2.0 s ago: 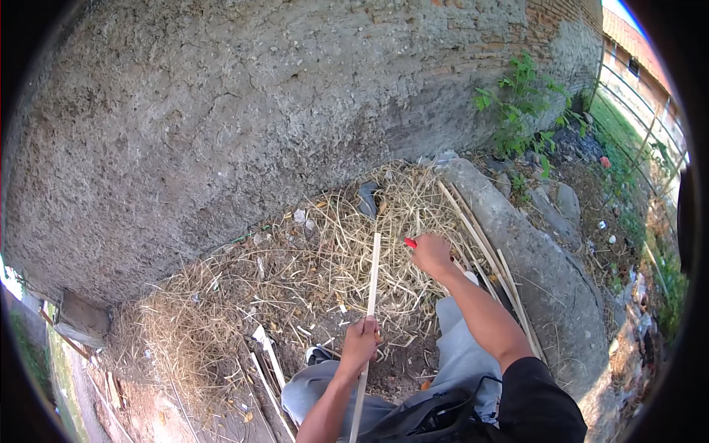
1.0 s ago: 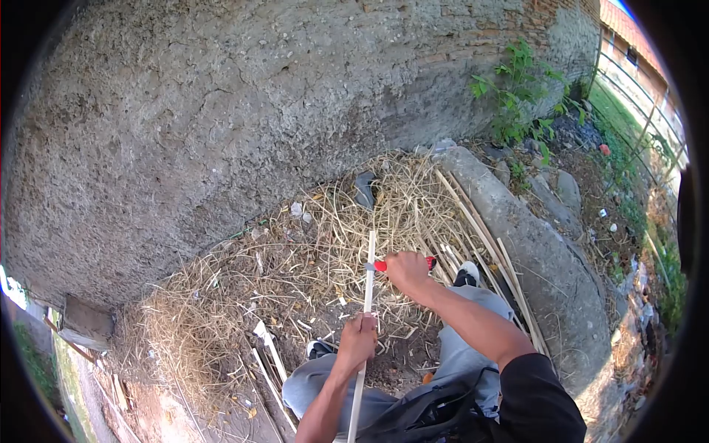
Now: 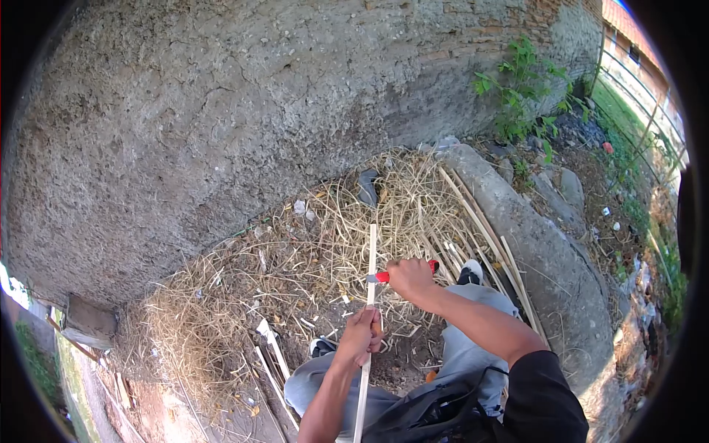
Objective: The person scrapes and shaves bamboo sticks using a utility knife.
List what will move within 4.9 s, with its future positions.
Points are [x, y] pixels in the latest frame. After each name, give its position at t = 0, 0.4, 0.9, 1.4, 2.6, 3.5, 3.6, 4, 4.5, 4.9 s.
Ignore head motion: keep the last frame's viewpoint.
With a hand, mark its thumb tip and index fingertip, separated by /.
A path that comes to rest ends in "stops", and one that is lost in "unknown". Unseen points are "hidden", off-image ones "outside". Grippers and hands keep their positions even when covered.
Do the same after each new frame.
long bamboo strip: [369, 323] [379, 332] [373, 329] [382, 330] [371, 319] [370, 325] [373, 321] [381, 331] [372, 324] [312, 310]
red utility knife: [401, 272] [434, 240] [411, 272] [430, 247] [417, 238] [429, 245] [420, 264] [422, 249] [438, 225] [441, 235]
left hand: [371, 307]/[376, 320] [382, 325]/[384, 339] [377, 315]/[382, 330] [383, 327]/[386, 342] [372, 312]/[376, 325] [372, 320]/[376, 333] [374, 316]/[378, 329] [382, 326]/[383, 340] [379, 317]/[380, 330] [329, 303]/[326, 299]
right hand: [397, 272]/[399, 273] [426, 240]/[426, 240] [402, 274]/[404, 274] [420, 242]/[420, 244] [415, 241]/[415, 239] [429, 251]/[428, 247] [415, 269]/[413, 266] [415, 248]/[416, 249] [413, 215]/[419, 228] [416, 235]/[411, 214]

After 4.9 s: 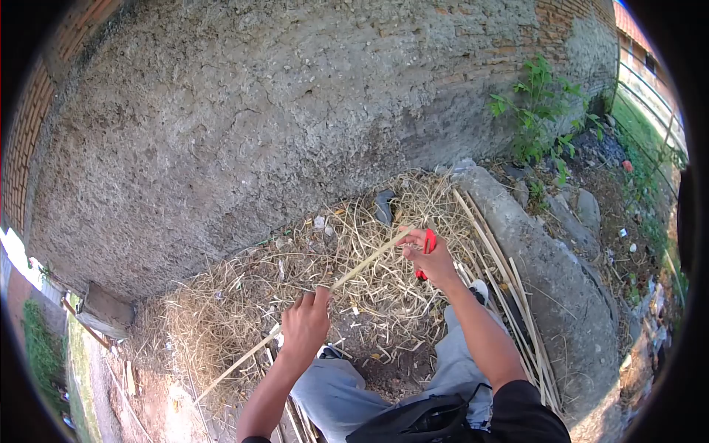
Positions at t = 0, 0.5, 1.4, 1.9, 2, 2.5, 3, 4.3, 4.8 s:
long bamboo strip: [309, 306] [304, 298] [322, 120] [305, 158] [331, 173] [387, 210] [372, 255] [374, 260] [380, 269]
red utility knife: [428, 250] [429, 255] [396, 289] [414, 269] [411, 268] [413, 262] [399, 298] [405, 292] [409, 281]
left hand: [324, 301]/[321, 298] [303, 310]/[305, 304] [358, 246]/[351, 230] [336, 275]/[352, 274] [342, 300]/[355, 301] [363, 343]/[369, 347] [362, 353]/[372, 353] [379, 353]/[383, 354] [384, 361]/[390, 362]
right hand: [403, 249]/[403, 231] [398, 262]/[400, 242] [375, 281]/[378, 278] [389, 263]/[386, 264] [393, 258]/[386, 259] [394, 254]/[386, 254] [392, 299]/[396, 297] [397, 296]/[399, 298] [404, 284]/[405, 285]

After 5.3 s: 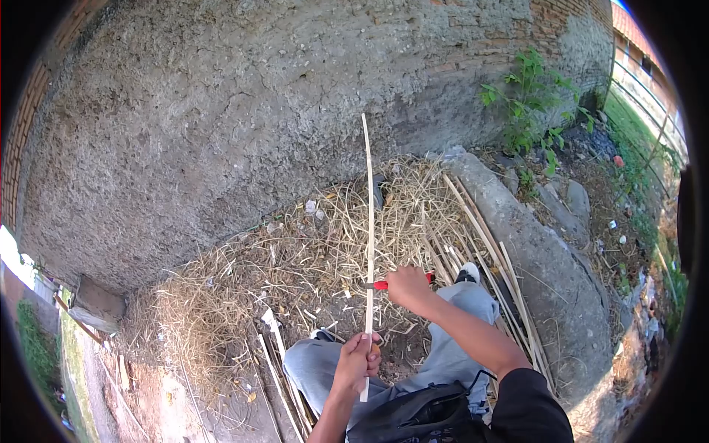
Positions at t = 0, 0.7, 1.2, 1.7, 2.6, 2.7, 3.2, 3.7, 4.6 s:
long bamboo strip: [371, 255] [372, 251] [366, 272] [352, 234] [358, 226] [355, 226] [366, 245] [370, 240] [362, 232]
red utility knife: [399, 282] [400, 281] [396, 266] [402, 269] [394, 283] [394, 282] [400, 269] [401, 255] [399, 272]
left hand: [367, 335]/[377, 338] [372, 333]/[378, 339] [372, 337]/[377, 342] [354, 341]/[363, 343] [363, 331]/[369, 329] [365, 330]/[372, 331] [375, 338]/[378, 338] [375, 340]/[377, 339] [366, 334]/[367, 326]
right hand: [395, 286]/[398, 286] [394, 283]/[397, 286] [390, 267]/[393, 269] [398, 271]/[401, 268] [389, 284]/[388, 284] [388, 283]/[388, 283] [392, 269]/[395, 272] [397, 259]/[397, 259] [394, 273]/[395, 275]

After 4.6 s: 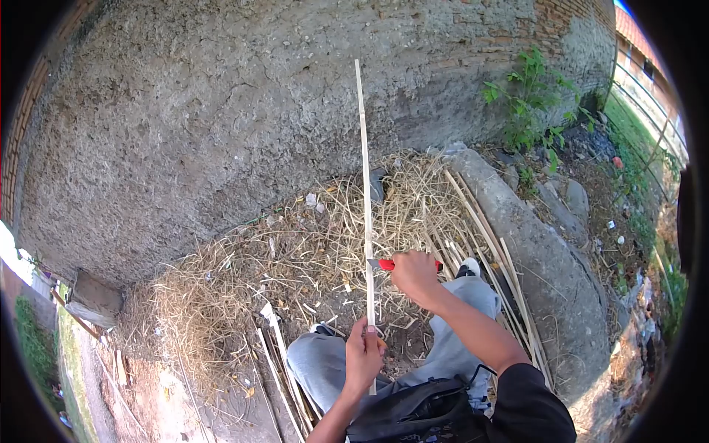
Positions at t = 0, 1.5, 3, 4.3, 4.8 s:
long bamboo strip: [368, 224] [371, 239] [382, 209] [372, 234] [371, 217]
red utility knife: [404, 265] [402, 235] [414, 233] [403, 247] [404, 248]
left hand: [372, 328]/[373, 320] [383, 336]/[389, 334] [370, 320]/[374, 316] [379, 329]/[381, 332] [367, 333]/[370, 335]
right hand: [400, 266]/[400, 268] [397, 236]/[398, 235] [401, 216]/[397, 216] [395, 250]/[398, 252] [391, 249]/[403, 257]

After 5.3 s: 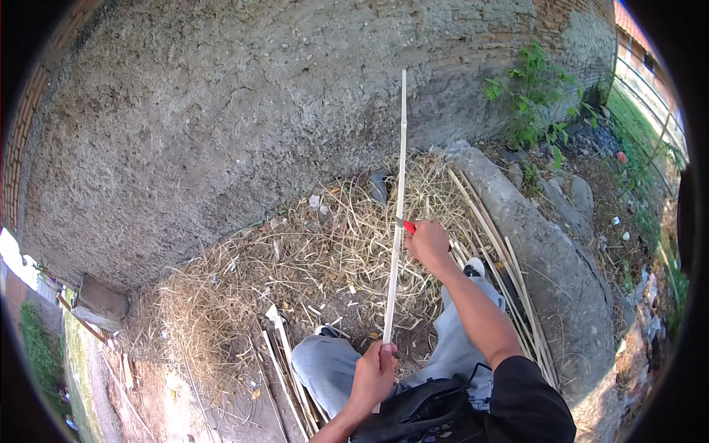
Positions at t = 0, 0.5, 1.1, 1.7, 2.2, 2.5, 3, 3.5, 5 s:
long bamboo strip: [397, 239] [378, 200] [410, 215] [409, 219] [402, 226] [392, 235] [373, 250] [374, 253] [361, 251]
red utility knife: [415, 230] [427, 234] [427, 233] [421, 239] [415, 250] [402, 259] [400, 288] [398, 283] [395, 287]
left hand: [387, 345]/[389, 350] [345, 346]/[347, 345] [346, 346]/[343, 338] [340, 350]/[328, 336] [351, 347]/[330, 326] [354, 324]/[340, 307] [358, 316]/[361, 320] [365, 317]/[364, 319] [354, 316]/[363, 325]
right hand: [409, 234]/[416, 235] [411, 220]/[403, 215] [405, 230]/[404, 223] [399, 234]/[398, 234] [392, 246]/[390, 245] [379, 258]/[380, 257] [391, 291]/[389, 285] stops

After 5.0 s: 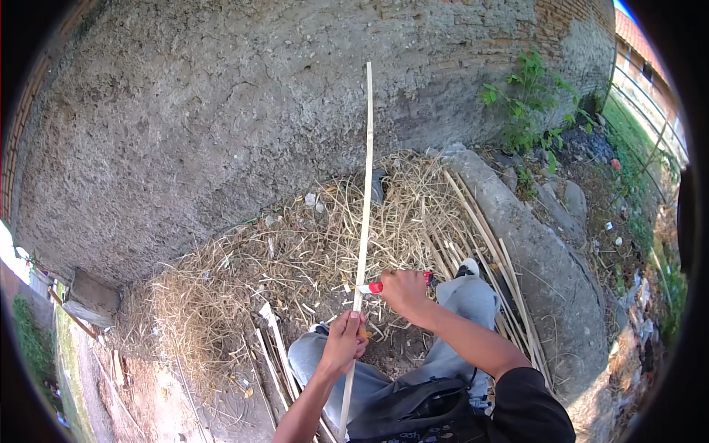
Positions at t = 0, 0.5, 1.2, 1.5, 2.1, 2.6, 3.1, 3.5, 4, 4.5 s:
long bamboo strip: [363, 246] [366, 250] [360, 256] [342, 254] [379, 258] [393, 253] [396, 247] [389, 239] [402, 265] [393, 276]
red utility knife: [394, 284] [396, 262] [442, 216] [433, 250] [411, 239] [422, 236] [422, 237] [431, 233] [435, 229] [420, 236]
left hand: [355, 311]/[364, 321] [359, 311]/[366, 320] [327, 359]/[334, 367] [318, 354]/[321, 365] [338, 356]/[339, 368] [343, 361]/[353, 371] [347, 361]/[357, 371] [319, 381]/[325, 390] [279, 422]/[286, 430] [335, 325]/[335, 314]
right hand: [390, 284]/[390, 285] [389, 262]/[389, 264] [425, 202]/[431, 212] [420, 263]/[429, 251] [396, 226]/[386, 228] [402, 229]/[401, 231] [403, 228]/[401, 234] [434, 205]/[412, 205] [432, 214]/[422, 218] [420, 220]/[411, 221]

